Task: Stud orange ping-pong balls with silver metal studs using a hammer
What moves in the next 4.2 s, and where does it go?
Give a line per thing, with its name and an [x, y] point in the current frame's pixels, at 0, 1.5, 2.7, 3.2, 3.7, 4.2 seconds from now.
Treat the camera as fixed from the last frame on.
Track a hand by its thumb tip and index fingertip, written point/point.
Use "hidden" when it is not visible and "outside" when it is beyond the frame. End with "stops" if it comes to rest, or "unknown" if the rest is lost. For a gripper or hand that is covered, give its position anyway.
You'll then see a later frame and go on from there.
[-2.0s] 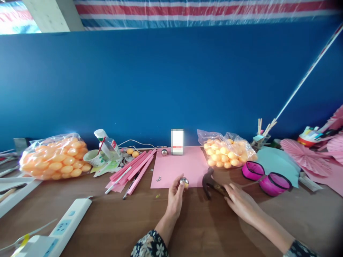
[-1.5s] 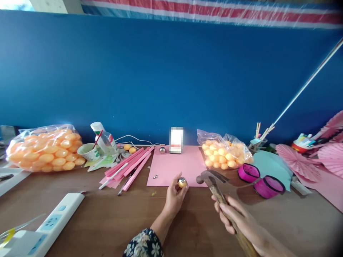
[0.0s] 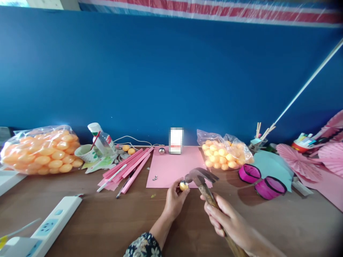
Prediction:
claw hammer with wooden handle: [211, 201] [217, 199] [223, 193] [221, 191] [201, 183] [201, 183]
right hand: [207, 203]/[202, 199] [211, 201]/[205, 194] [225, 199]/[224, 193] [227, 197]/[227, 192] [203, 181]/[200, 171] [155, 174]/[155, 179]

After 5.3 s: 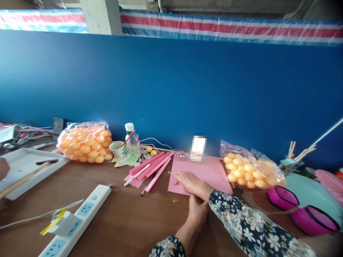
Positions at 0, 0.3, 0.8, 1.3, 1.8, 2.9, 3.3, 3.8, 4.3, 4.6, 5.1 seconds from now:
partly studded orange ping-pong ball: hidden [200, 198] [202, 195] [204, 193] [204, 192] [209, 191] stops
silver metal stud: hidden hidden [184, 177] [209, 189] [210, 193] [212, 194] hidden hidden hidden hidden hidden
right hand: [178, 181]/[179, 183] [181, 181]/[180, 182] [185, 174]/[181, 174] [209, 187]/[210, 190] [216, 191]/[214, 193] [217, 193]/[216, 194] [216, 193]/[215, 196] stops

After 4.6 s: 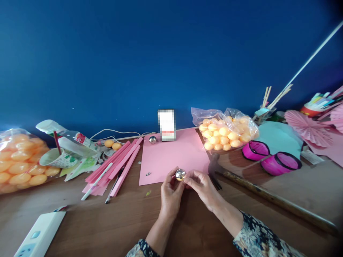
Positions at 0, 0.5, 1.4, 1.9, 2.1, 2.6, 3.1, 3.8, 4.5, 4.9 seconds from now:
right hand: [186, 178]/[185, 179] [185, 178]/[185, 180] [186, 178]/[185, 181] [186, 178]/[185, 181] [186, 177]/[185, 181] [186, 177]/[185, 181] [185, 178]/[185, 180] [189, 175]/[187, 174] [186, 176]/[185, 174] [203, 193]/[198, 187]

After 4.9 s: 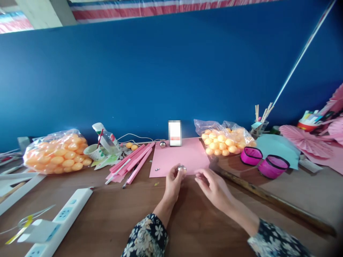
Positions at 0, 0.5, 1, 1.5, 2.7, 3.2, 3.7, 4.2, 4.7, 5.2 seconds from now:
claw hammer with wooden handle: [256, 191] [233, 178] [239, 191] [221, 197] [219, 193] [224, 191] [222, 193] [224, 192] [234, 186] [229, 179]
left hand: [182, 168]/[181, 163] [184, 170]/[182, 164] [188, 172]/[182, 163] [190, 174]/[185, 165] [191, 173]/[188, 164] [187, 171]/[183, 161] [187, 171]/[187, 164] [184, 169]/[188, 168] [182, 166]/[185, 166] [183, 167]/[185, 165]
right hand: [199, 176]/[195, 173] [236, 181]/[229, 173] [224, 180]/[225, 182] [207, 183]/[205, 184] [206, 181]/[202, 181] [211, 178]/[209, 182] [209, 181]/[207, 183] [211, 180]/[208, 183] [224, 185]/[218, 179] [229, 184]/[224, 175]

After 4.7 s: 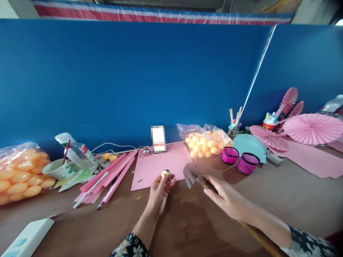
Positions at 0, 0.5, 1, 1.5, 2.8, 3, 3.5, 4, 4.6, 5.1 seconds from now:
claw hammer with wooden handle: [213, 190] [211, 181] [232, 187] stops
partly studded orange ping-pong ball: [167, 175] [166, 174] [166, 175] [168, 176] [165, 178] [165, 178] [157, 175] [159, 175] [162, 175] [165, 175]
silver metal stud: [140, 181] [140, 181] [140, 181] [140, 181] hidden hidden hidden hidden hidden [172, 175]
left hand: [166, 174]/[169, 173] [167, 174]/[170, 172] [167, 175]/[169, 172] [168, 175]/[170, 174] [163, 175]/[166, 172] [167, 176]/[170, 176] [155, 174]/[160, 173] [161, 174]/[161, 173] [162, 174]/[161, 170] [165, 175]/[163, 169]
right hand: [207, 189]/[201, 183] [213, 185]/[208, 177] [213, 181]/[208, 175] [209, 180]/[204, 169] [144, 179]/[143, 184] [152, 167]/[151, 170] [173, 172]/[174, 176] [178, 173]/[177, 176] [180, 174]/[178, 176] [174, 174]/[173, 174]

